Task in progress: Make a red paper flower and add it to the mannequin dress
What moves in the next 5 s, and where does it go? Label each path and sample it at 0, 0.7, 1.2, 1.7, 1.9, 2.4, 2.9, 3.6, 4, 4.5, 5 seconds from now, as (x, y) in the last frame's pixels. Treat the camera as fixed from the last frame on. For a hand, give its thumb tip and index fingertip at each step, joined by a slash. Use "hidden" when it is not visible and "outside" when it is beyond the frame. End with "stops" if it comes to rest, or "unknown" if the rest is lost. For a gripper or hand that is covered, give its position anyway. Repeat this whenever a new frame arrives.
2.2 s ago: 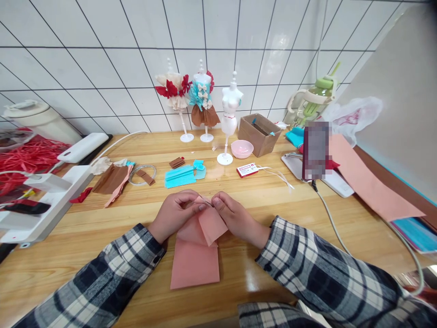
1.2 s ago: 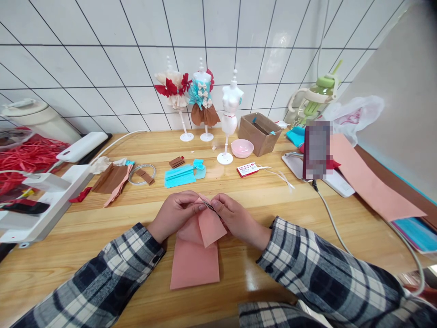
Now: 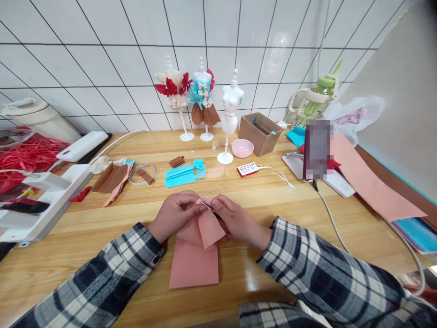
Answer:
long pink crepe paper strip: (195, 255) (193, 256) (192, 259) (191, 250) (191, 252) (197, 252) (230, 216) (231, 192) (242, 208) (246, 213) (226, 200)
small pink crepe paper piece: (210, 228) (213, 231) (215, 234) (203, 210) (206, 216) (211, 208) (212, 213) (185, 198) (168, 173) (173, 190) (173, 190)
small metal thread snips: (212, 210) (211, 208) (213, 204) (225, 189) stops
left hand: (207, 207)/(205, 210) (210, 211)/(207, 214) (210, 210)/(211, 213) (193, 194)/(194, 197) (202, 202)/(203, 203) (208, 211)/(207, 203) (214, 220)/(213, 215) (184, 198)/(187, 187) (167, 179)/(158, 164) (236, 223)/(237, 208) (203, 198)/(210, 197)
right hand: (212, 199)/(212, 212) (212, 199)/(213, 211) (216, 196)/(216, 207) (229, 188)/(226, 182) (213, 210)/(211, 191) (223, 199)/(218, 198) (253, 190)/(251, 187) (267, 170)/(268, 169) (250, 177)/(252, 174) (253, 190)/(250, 190) (264, 186)/(256, 187)

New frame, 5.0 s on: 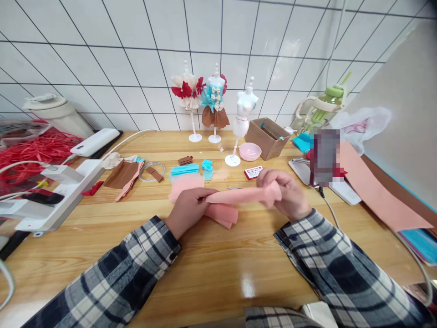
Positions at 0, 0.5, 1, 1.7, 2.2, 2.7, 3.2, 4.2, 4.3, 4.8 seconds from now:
long pink crepe paper strip: (236, 200) (213, 222) (221, 231) (227, 227) (222, 238) (220, 229) (216, 229) (211, 222) (211, 222) (210, 226)
small metal thread snips: (236, 188) (236, 188) (236, 188) (236, 188) (236, 188) (236, 188) (236, 188) (246, 183) (243, 186) (241, 198)
left hand: (212, 197)/(218, 197) (207, 197)/(216, 194) (213, 208)/(223, 207) (209, 208)/(226, 204) (218, 204)/(217, 195) (221, 202)/(217, 188) (219, 200)/(215, 186) (213, 201)/(209, 187) (213, 201)/(210, 188) (218, 206)/(211, 185)
right hand: (276, 188)/(267, 189) (236, 191)/(235, 211) (234, 195)/(236, 204) (237, 190)/(236, 198) (229, 200)/(226, 204) (230, 199)/(228, 196) (227, 209)/(225, 196) (246, 189)/(245, 190) (244, 191)/(243, 191) (242, 189)/(247, 210)

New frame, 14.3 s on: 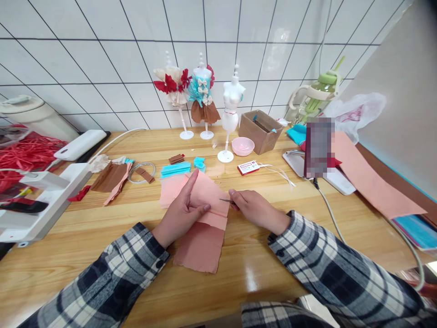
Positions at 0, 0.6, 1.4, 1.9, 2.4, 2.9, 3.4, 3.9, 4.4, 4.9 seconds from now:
long pink crepe paper strip: (204, 228) (206, 231) (206, 233) (206, 234) (206, 235) (206, 236) (206, 237) (206, 237) (206, 238) (206, 241)
small metal thread snips: (227, 200) (225, 204) (224, 203) (222, 203) (222, 204) stops
left hand: (210, 204)/(195, 172) (213, 207)/(200, 173) (215, 208)/(201, 175) (215, 209)/(204, 176) (217, 210)/(206, 177) (217, 212)/(208, 178) (218, 212)/(208, 178) (218, 212)/(208, 178) stops
right hand: (229, 191)/(237, 211) (226, 193)/(233, 214) (224, 193)/(230, 213) (223, 195)/(223, 210) (223, 195)/(223, 210) (221, 196)/(225, 212) (220, 196)/(224, 212) (222, 196)/(221, 212) (223, 195)/(220, 210) (219, 196)/(225, 216)

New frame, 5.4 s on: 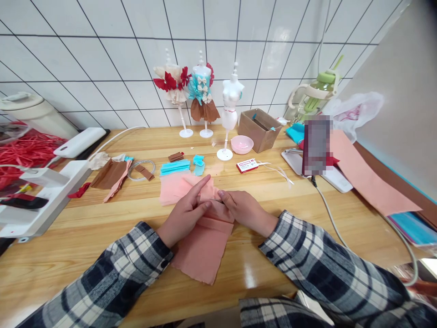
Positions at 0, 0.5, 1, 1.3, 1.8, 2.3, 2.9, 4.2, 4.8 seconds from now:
long pink crepe paper strip: (205, 237) (208, 237) (209, 238) stops
left hand: (212, 203)/(208, 177) (216, 207)/(211, 179) (211, 202)/(208, 176) (212, 205)/(208, 179) (211, 204)/(207, 178) (210, 204)/(207, 178) (213, 207)/(210, 180) (216, 213)/(213, 183) (212, 206)/(210, 181)

